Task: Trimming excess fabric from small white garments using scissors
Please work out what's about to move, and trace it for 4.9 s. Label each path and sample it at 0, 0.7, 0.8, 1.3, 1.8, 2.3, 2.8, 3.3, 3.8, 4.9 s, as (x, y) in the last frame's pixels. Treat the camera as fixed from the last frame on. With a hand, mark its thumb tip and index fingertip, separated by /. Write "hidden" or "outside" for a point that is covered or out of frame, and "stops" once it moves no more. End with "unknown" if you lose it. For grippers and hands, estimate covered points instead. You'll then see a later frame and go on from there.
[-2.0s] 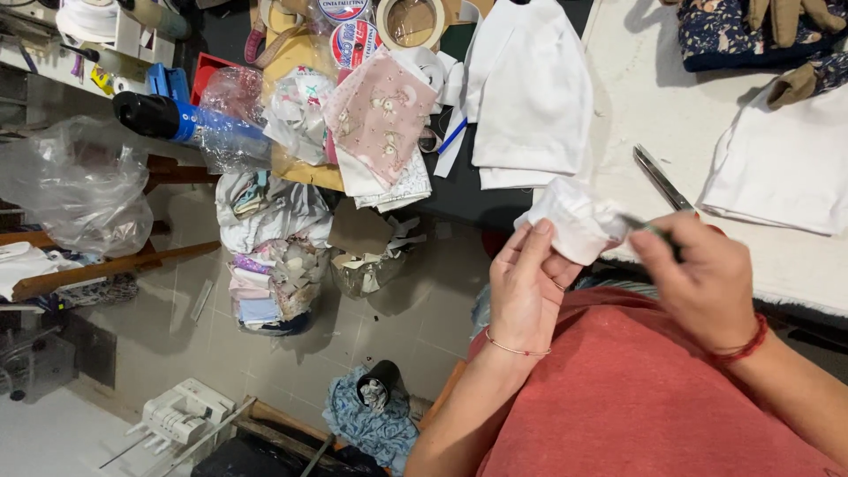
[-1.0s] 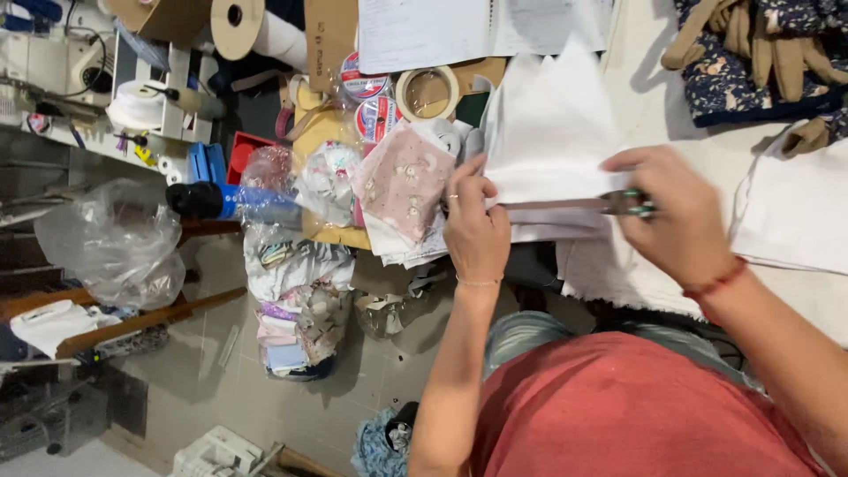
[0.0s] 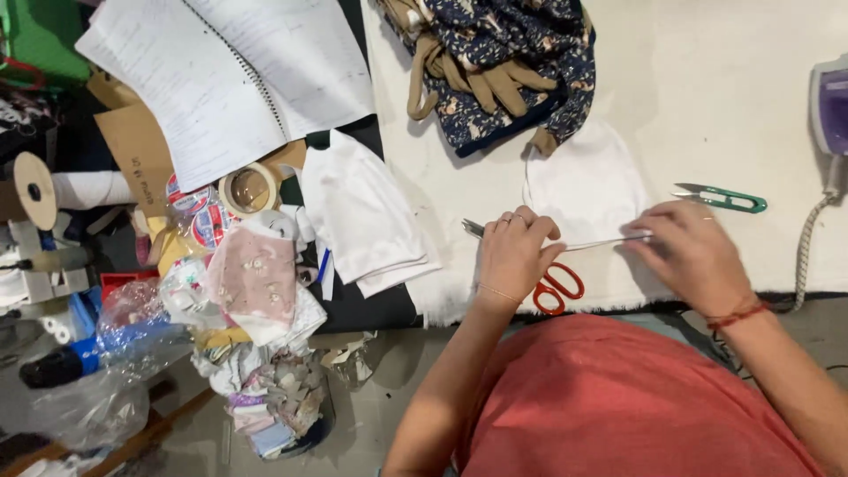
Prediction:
small white fabric cap: (587, 189) (585, 180) (586, 195) (528, 288) (425, 275) (446, 266) (488, 242) (489, 241) (482, 239) (470, 234)
red-handled scissors: (537, 268) (537, 268) (537, 268) (537, 268) (517, 261) (529, 255) (593, 289) (595, 302) (583, 285) (568, 276)
left hand: (558, 246)/(548, 233) (545, 210)/(544, 214) (532, 219)/(527, 229) (444, 320)/(451, 333) (413, 299)/(398, 260) (443, 290)/(447, 287) (508, 272)/(489, 243) (518, 269)/(484, 242) (511, 264)/(481, 238) (494, 255)/(470, 233)
right hand: (633, 241)/(639, 221) (634, 222)/(630, 200) (638, 217)/(631, 197) (574, 233)/(578, 267) (516, 291)/(526, 266) (543, 305)/(540, 266) (578, 330)/(598, 306) (575, 349)/(605, 313) (561, 327)/(589, 299) (568, 314)/(574, 293)

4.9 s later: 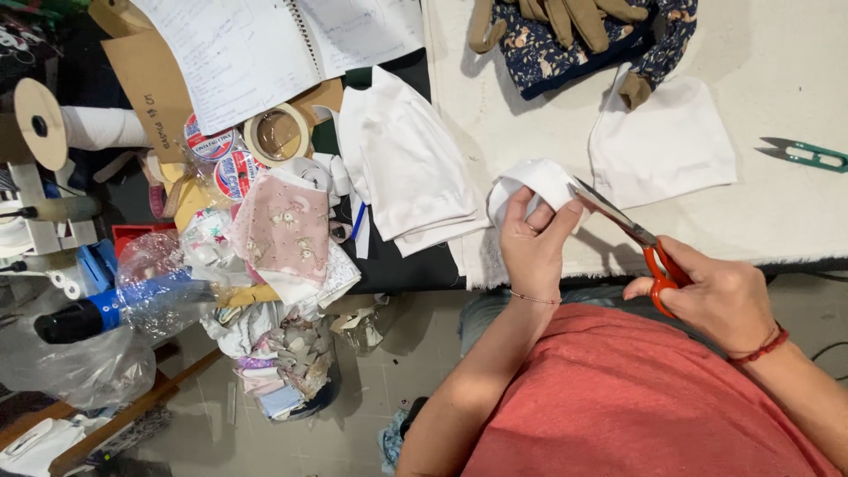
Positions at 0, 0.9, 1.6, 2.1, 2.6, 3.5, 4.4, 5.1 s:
small white fabric cap: (533, 187) (536, 179) (533, 172) (532, 173) (532, 172) (555, 166) stops
red-handled scissors: (641, 236) (630, 227) (628, 227) (626, 224) (626, 230) (660, 232) (645, 214) (647, 221)
left hand: (577, 206)/(541, 183) (579, 210)/(543, 181) (574, 206)/(542, 182) (563, 201)/(539, 185) (571, 205)/(534, 174) (590, 188)/(570, 181) (598, 192)/(575, 169) (575, 187)/(566, 162)
right hand: (643, 276)/(654, 252) (609, 284)/(647, 236) (605, 277)/(636, 233) (619, 269)/(638, 239) (607, 282)/(640, 236) (628, 279)/(668, 245) (620, 272)/(656, 230) (622, 274)/(657, 232)

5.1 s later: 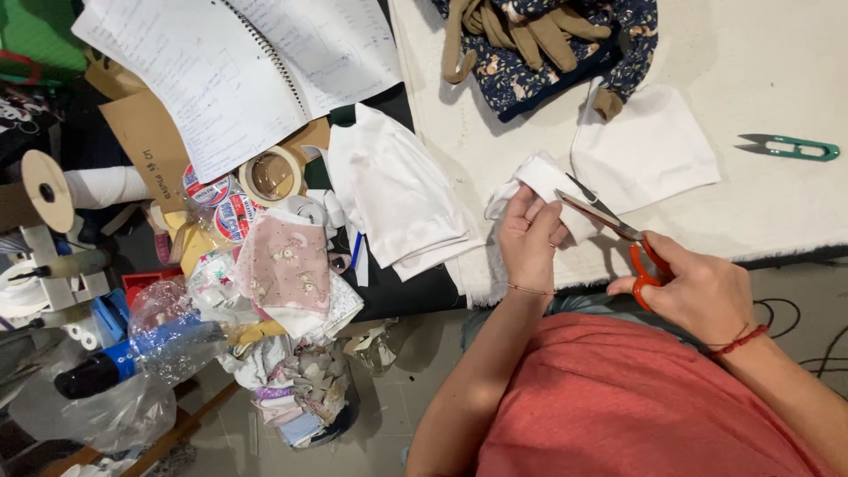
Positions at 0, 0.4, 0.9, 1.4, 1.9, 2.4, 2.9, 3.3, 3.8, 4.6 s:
small white fabric cap: (538, 186) (534, 184) (538, 189) (536, 186) (535, 184) (538, 187) (540, 188) (539, 192) (529, 206) (487, 206)
red-handled scissors: (628, 233) (621, 229) (620, 225) (624, 224) (617, 219) (611, 211) (600, 203) (602, 205) (601, 213) (623, 239)
left hand: (557, 204)/(546, 180) (557, 204)/(544, 179) (567, 204)/(549, 181) (562, 199)/(541, 172) (566, 203)/(544, 174) (569, 204)/(548, 176) (576, 208)/(550, 175) (573, 210)/(547, 177) (563, 226)/(535, 189) (520, 240)/(521, 235)
right hand: (613, 284)/(644, 239) (605, 282)/(632, 241) (605, 277)/(637, 234) (605, 272)/(644, 244) (600, 265)/(635, 232) (603, 255)/(631, 230) (586, 259)/(623, 211) (593, 250)/(621, 223) (600, 256)/(618, 234) (616, 292)/(639, 263)

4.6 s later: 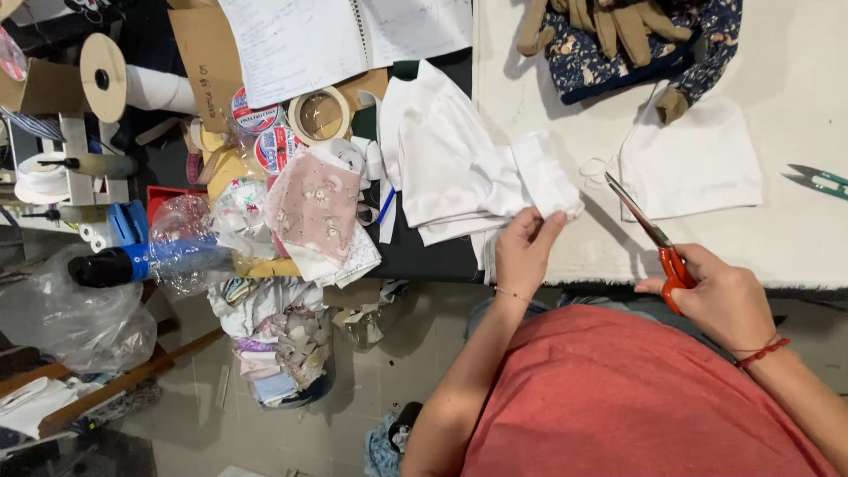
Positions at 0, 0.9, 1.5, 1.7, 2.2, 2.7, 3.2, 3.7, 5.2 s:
small white fabric cap: (534, 179) (535, 164) (535, 161) (531, 162) (536, 163) (539, 163) (537, 163) (538, 161) (558, 143)
red-handled scissors: (657, 238) (638, 226) (638, 225) (639, 227) (634, 221) (630, 219) (627, 213) (629, 214) (660, 199)
left hand: (561, 217)/(561, 214) (584, 199)/(576, 180) (588, 195)/(571, 194) (580, 192)/(569, 172) (586, 197)/(574, 177) (580, 190)/(560, 166) (583, 191)/(565, 167) (580, 190)/(562, 168) (600, 193)/(534, 133)
right hand: (640, 288)/(668, 265) (616, 274)/(655, 232) (631, 270)/(649, 238) (626, 273)/(656, 243) (618, 268)/(640, 233) (610, 268)/(643, 232) (609, 264)/(646, 229) (615, 262)/(645, 240) (636, 252)/(676, 212)

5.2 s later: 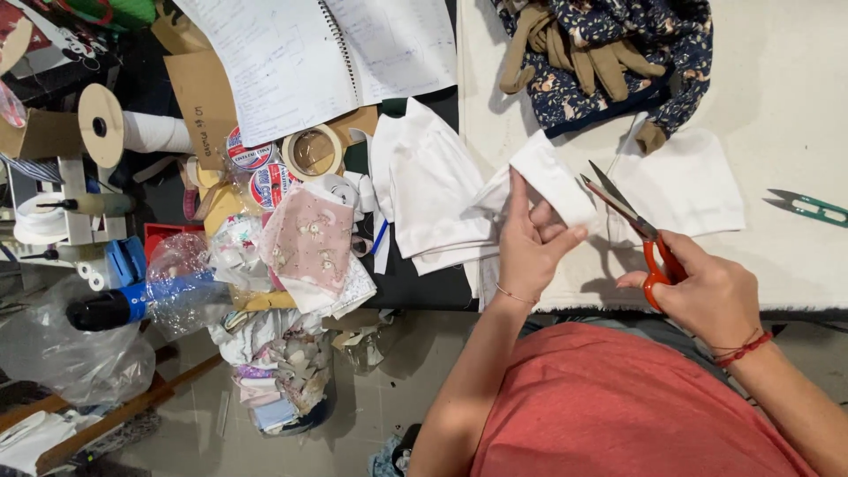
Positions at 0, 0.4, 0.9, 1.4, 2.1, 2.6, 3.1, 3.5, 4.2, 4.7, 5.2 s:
red-handled scissors: (644, 229) (638, 243) (631, 240) (628, 236) (630, 231) (629, 234) (624, 229) (617, 221) (616, 218) (617, 219) (612, 210)
left hand: (583, 229)/(518, 170) (585, 224)/(556, 193) (576, 212)/(552, 183) (577, 215)/(549, 179) (585, 219)/(558, 180) (576, 200)/(555, 174) (572, 198)/(543, 169) (580, 199)/(551, 170) (570, 199)/(544, 171) (552, 187)/(547, 177) (556, 191)/(553, 182)
right hand: (623, 280)/(660, 241) (623, 293)/(649, 255) (615, 288)/(640, 250) (611, 284)/(640, 247) (606, 285)/(638, 241) (615, 280)/(640, 253) (605, 278)/(638, 239) (598, 274)/(632, 227) (600, 263)/(632, 242) (598, 270)/(631, 227) (590, 262)/(631, 226)

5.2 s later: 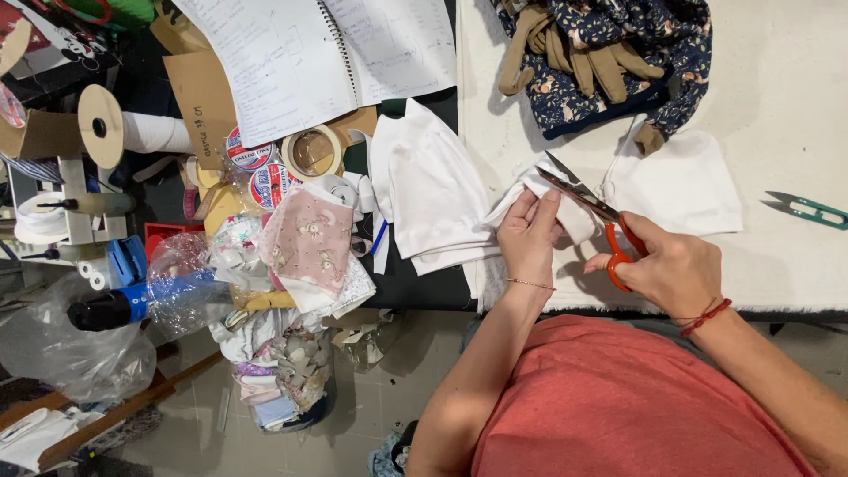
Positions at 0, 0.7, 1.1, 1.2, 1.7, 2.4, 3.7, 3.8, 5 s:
small white fabric cap: (543, 193) (538, 218) (460, 314) (441, 336) (445, 332) (416, 374) outside outside (504, 288)
red-handled scissors: (608, 213) (599, 216) (556, 253) (551, 265) (601, 260) (608, 264) stops
thin white fabric trimming: hidden hidden (561, 220) (561, 220) (561, 220) (541, 239) hidden hidden hidden
left hand: (553, 194)/(550, 185) (539, 216)/(528, 203) (422, 334)/(432, 326) (423, 339)/(422, 338) (394, 325)/(408, 313) (363, 375)/(376, 355) outside outside (538, 342)/(537, 329)
right hand: (586, 265)/(627, 229) (578, 265)/(613, 239) (550, 304)/(550, 280) (547, 314)/(546, 296) (614, 310)/(609, 266) (550, 238)/(547, 236) (252, 445)/(248, 445) (252, 457)/(250, 452) (784, 227)/(793, 198)

